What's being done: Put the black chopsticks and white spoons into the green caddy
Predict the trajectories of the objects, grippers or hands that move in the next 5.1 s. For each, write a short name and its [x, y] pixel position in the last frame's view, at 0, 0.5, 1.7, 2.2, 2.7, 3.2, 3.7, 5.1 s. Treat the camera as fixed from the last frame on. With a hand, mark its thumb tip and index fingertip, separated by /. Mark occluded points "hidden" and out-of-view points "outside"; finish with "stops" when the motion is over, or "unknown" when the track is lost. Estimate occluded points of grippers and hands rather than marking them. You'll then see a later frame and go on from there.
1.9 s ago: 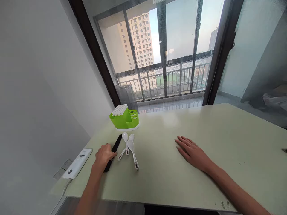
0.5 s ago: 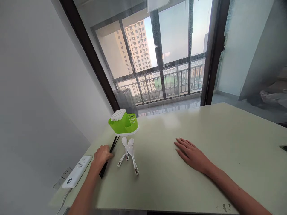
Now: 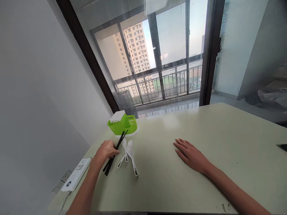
bunch of white spoons: [128, 154] [128, 154] [128, 154] [128, 154] [128, 154] [129, 150] [128, 149] [181, 139]
black chopsticks: [115, 153] [155, 158] [162, 159] [158, 157] stops
left hand: [116, 154]/[113, 155] [155, 161]/[153, 160] [167, 159]/[166, 152] [158, 151]/[153, 147] [140, 155]/[126, 146] [136, 153]/[123, 145] [130, 151]/[124, 146] [180, 149]/[178, 142]

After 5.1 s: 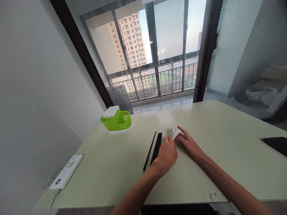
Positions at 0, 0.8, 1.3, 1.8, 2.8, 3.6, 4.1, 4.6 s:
green utensil caddy: [117, 121] [117, 121] [117, 121] [117, 121] [158, 115] [162, 119] stops
bunch of white spoons: [174, 135] [177, 140] [180, 143] [178, 152] stops
left hand: [172, 145]/[171, 138] [175, 151]/[176, 144] [181, 154]/[177, 144] [139, 116]/[131, 111] [165, 105]/[160, 105] [141, 113]/[142, 112] [133, 135]/[129, 141] [134, 139]/[131, 145]
right hand: [176, 135]/[176, 126] [187, 130]/[185, 128] [191, 129]/[190, 128] [191, 130]/[189, 128] [190, 131]/[188, 128] [188, 130]/[186, 129] [186, 128]/[185, 125] [180, 126]/[175, 119]

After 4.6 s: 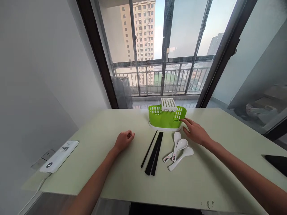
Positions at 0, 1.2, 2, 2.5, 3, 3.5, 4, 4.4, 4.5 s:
right hand: [183, 128]/[179, 120] [166, 141]/[166, 143] [159, 142]/[164, 149] unknown

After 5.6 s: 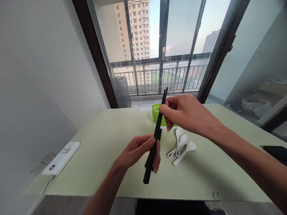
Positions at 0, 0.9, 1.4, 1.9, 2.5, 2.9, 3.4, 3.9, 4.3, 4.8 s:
black chopsticks: [156, 136] [173, 115] [162, 116] [152, 105] [159, 102] [157, 102] [159, 102] [149, 100] stops
left hand: [154, 138]/[158, 154] [161, 130]/[164, 139] [157, 129]/[160, 136] [139, 125]/[145, 129] [136, 130]/[139, 133] [136, 130]/[139, 134] stops
right hand: [163, 110]/[169, 122] [170, 97]/[172, 105] [166, 100]/[169, 107] [166, 90]/[170, 95] [162, 92]/[163, 95] [160, 94]/[162, 96] [162, 91]/[165, 89] [158, 133]/[159, 136] [157, 152]/[160, 154] [157, 156]/[161, 158]

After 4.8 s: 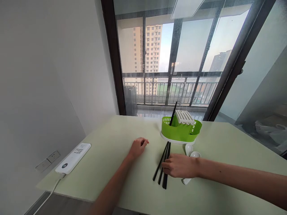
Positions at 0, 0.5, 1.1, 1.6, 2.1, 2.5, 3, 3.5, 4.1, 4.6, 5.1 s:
black chopsticks: [167, 165] [167, 165] [169, 164] [163, 160] [159, 160] [154, 146] [146, 132] [154, 138] [158, 130] [174, 110] [172, 114]
left hand: [147, 140]/[149, 145] [147, 140]/[149, 144] [147, 140]/[149, 144] [151, 140]/[152, 146] [158, 147]/[159, 153] [149, 138]/[150, 141] [147, 133]/[146, 131] [153, 139]/[152, 138] [157, 148]/[156, 143] [152, 142]/[151, 143] [153, 143]/[152, 146]
right hand: [167, 168]/[171, 171] [167, 168]/[169, 171] [169, 166]/[170, 170] [163, 165]/[166, 169] [159, 167]/[160, 171] [164, 152]/[158, 151] [161, 134]/[159, 133] [152, 125]/[155, 128] [159, 116]/[162, 120] [176, 95]/[178, 98] [171, 104]/[172, 105]

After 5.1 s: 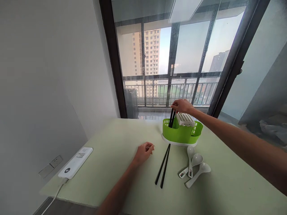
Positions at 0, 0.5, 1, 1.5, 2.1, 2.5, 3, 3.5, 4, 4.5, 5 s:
black chopsticks: [164, 165] [164, 165] [163, 166] [162, 160] [163, 142] [164, 143] [163, 143] [159, 135] [175, 107] [170, 116] [171, 117]
left hand: [154, 146]/[154, 148] [155, 146]/[154, 149] [155, 146]/[155, 149] [156, 147]/[156, 150] [161, 150]/[164, 152] [165, 154]/[166, 153] [163, 156]/[165, 154] [161, 150]/[159, 143] [146, 139]/[147, 142] [148, 140]/[148, 143] [149, 141]/[151, 144]
right hand: [171, 106]/[173, 107] [167, 128]/[165, 129] [170, 154]/[168, 157] [168, 154]/[169, 155] [166, 139]/[170, 137] [162, 141]/[161, 137] [161, 140]/[161, 138] [159, 121]/[166, 124] [177, 96]/[180, 100] [170, 105]/[171, 103] [183, 137]/[184, 140]

